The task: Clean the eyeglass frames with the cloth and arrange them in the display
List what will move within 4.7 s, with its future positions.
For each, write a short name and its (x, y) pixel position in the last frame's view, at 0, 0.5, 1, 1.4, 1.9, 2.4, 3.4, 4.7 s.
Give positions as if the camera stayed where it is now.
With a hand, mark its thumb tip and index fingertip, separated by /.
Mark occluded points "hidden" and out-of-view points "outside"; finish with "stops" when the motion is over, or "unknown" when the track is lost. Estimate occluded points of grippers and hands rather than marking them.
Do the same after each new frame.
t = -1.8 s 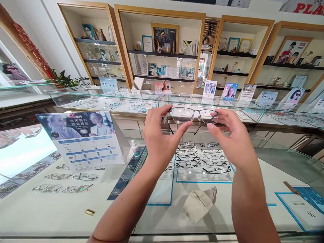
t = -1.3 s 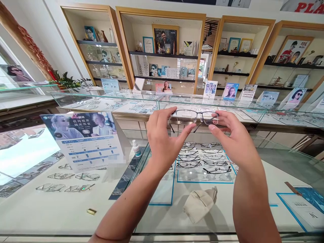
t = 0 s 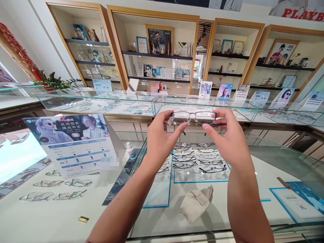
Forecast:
black half-rim eyeglasses: (192, 117) (190, 116) (189, 117) (187, 115) (188, 115) (186, 113) (178, 108) (181, 148)
left hand: (186, 123)/(175, 112) (187, 123)/(172, 110) (188, 123)/(171, 110) (180, 120)/(168, 108) (183, 120)/(168, 107) (179, 119)/(165, 106) (173, 118)/(155, 98) (176, 154)/(164, 142)
right hand: (206, 124)/(211, 113) (203, 124)/(207, 112) (203, 124)/(205, 112) (204, 123)/(205, 110) (205, 122)/(206, 109) (206, 121)/(206, 105) (202, 123)/(201, 105) (200, 145)/(196, 142)

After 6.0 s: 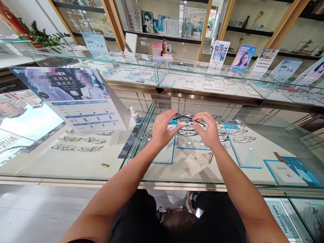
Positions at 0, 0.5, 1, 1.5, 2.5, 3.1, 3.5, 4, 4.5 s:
black half-rim eyeglasses: (186, 122) (186, 121) (184, 123) (186, 124) (180, 124) (164, 113) (166, 116) stops
left hand: (185, 126)/(178, 112) (186, 128)/(180, 112) (185, 128)/(181, 112) (184, 127)/(177, 110) (179, 122)/(177, 125) (163, 114)/(162, 114) (163, 117)/(162, 115) (161, 115)/(162, 114) (165, 112)/(163, 110)
right hand: (194, 122)/(193, 122) (192, 123)/(191, 125) (190, 124)/(190, 127) (190, 124)/(189, 126) (188, 126)/(189, 130) (192, 123)/(190, 127) (189, 124)/(192, 130) (189, 129)/(192, 131) (191, 128)/(191, 130)

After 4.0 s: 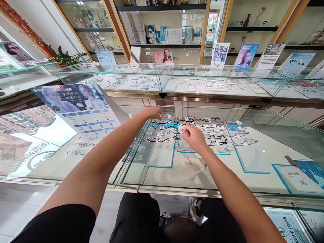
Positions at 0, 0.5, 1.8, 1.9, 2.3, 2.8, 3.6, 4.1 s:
thin silver wire eyeglasses: hidden hidden (180, 120) (181, 121) (183, 124) (180, 122) (172, 117) (175, 117)
left hand: (160, 119)/(162, 119) (164, 117)/(163, 115) (180, 124)/(178, 125) (180, 124)/(178, 125) (183, 127)/(181, 128) (181, 126)/(179, 126) (174, 120)/(173, 122) (176, 122)/(175, 122)
right hand: (184, 134)/(187, 136) (186, 132)/(186, 134) (183, 127)/(183, 129) (183, 128)/(183, 129) (183, 128)/(185, 128) (187, 125)/(188, 127) (185, 127)/(181, 124) (175, 139)/(174, 119)

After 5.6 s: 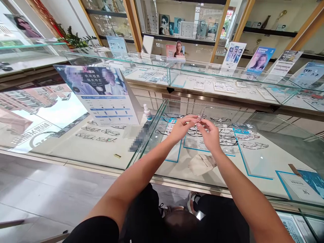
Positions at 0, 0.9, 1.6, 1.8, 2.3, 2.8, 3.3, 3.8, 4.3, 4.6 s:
thin silver wire eyeglasses: (199, 119) (210, 113) (225, 104) (228, 88) (206, 85) (225, 81) (231, 84) (226, 109) (219, 111) (223, 110)
small white spray bottle: (147, 113) (147, 112) (175, 103) (182, 87) (185, 90) (196, 94) (193, 97) (149, 107) (147, 111) (147, 111)
left hand: (196, 121)/(198, 121) (151, 111)/(146, 108) (172, 86)/(179, 105) (166, 54)/(184, 97) (190, 72)/(188, 97) (202, 80)/(196, 105) (193, 82)/(192, 104) (154, 109)/(153, 106) (151, 114)/(148, 110) (156, 110)/(148, 99)
right hand: (198, 123)/(197, 122) (208, 119)/(206, 119) (219, 109)/(215, 111) (223, 92)/(218, 97) (199, 95)/(197, 100) (220, 84)/(214, 89) (229, 84)/(225, 88) (225, 112)/(223, 113) (218, 115)/(217, 116) (221, 113)/(220, 115)

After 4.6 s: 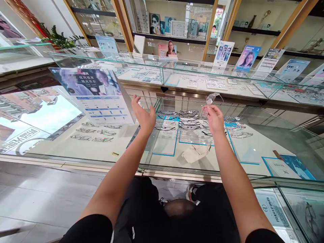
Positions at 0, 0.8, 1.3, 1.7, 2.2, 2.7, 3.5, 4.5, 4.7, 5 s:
thin silver wire eyeglasses: (209, 104) (209, 104) (208, 104) (206, 104) (198, 105) (194, 109) (189, 113) stops
beige cleaning cloth: (195, 154) (195, 154) (188, 154) (174, 149) (185, 110) (189, 106) (189, 112) (189, 111) (188, 113) (190, 111)
left hand: (150, 107)/(142, 97) (191, 154)/(187, 151) (187, 159)/(182, 155) (180, 141)/(176, 142) (190, 102)/(188, 106) (187, 103)/(187, 105) (189, 109)/(190, 113) (189, 114)/(189, 112) (186, 107)/(186, 114) (189, 113)/(190, 112)
right hand: (207, 107)/(207, 108) (207, 107)/(205, 108) (206, 107)/(204, 109) (204, 108)/(202, 110) (198, 112)/(196, 115) (193, 114)/(193, 117) (186, 119)/(185, 119) (187, 118)/(186, 119) (185, 120)/(184, 120) (189, 117)/(188, 121)

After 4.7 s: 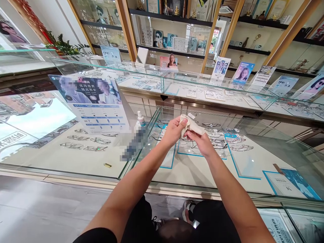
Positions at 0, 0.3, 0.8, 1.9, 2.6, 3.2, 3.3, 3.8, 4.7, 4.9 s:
thin silver wire eyeglasses: (188, 126) (190, 126) (194, 122) (200, 120) (201, 119) (199, 121) (200, 121) (200, 120) (205, 123) (197, 127)
beige cleaning cloth: (191, 126) (193, 123) (188, 124) (196, 137) (200, 136) (193, 138) (195, 138) (197, 137) (117, 148) (102, 152)
left hand: (188, 119)/(188, 126) (191, 126)/(191, 124) (184, 114)/(188, 122) (196, 126)/(199, 129) (201, 133)/(201, 132) (197, 127)/(196, 131) (197, 125)/(196, 133) (194, 122)/(195, 129) (125, 131)/(120, 139) (112, 142)/(104, 148)
right hand: (187, 132)/(185, 132) (191, 130)/(189, 133) (196, 126)/(194, 131) (199, 125)/(196, 126) (200, 124)/(197, 124) (197, 124)/(195, 126) (198, 124)/(196, 125) (199, 123)/(197, 124) (208, 124)/(206, 127) (208, 127)/(206, 132)

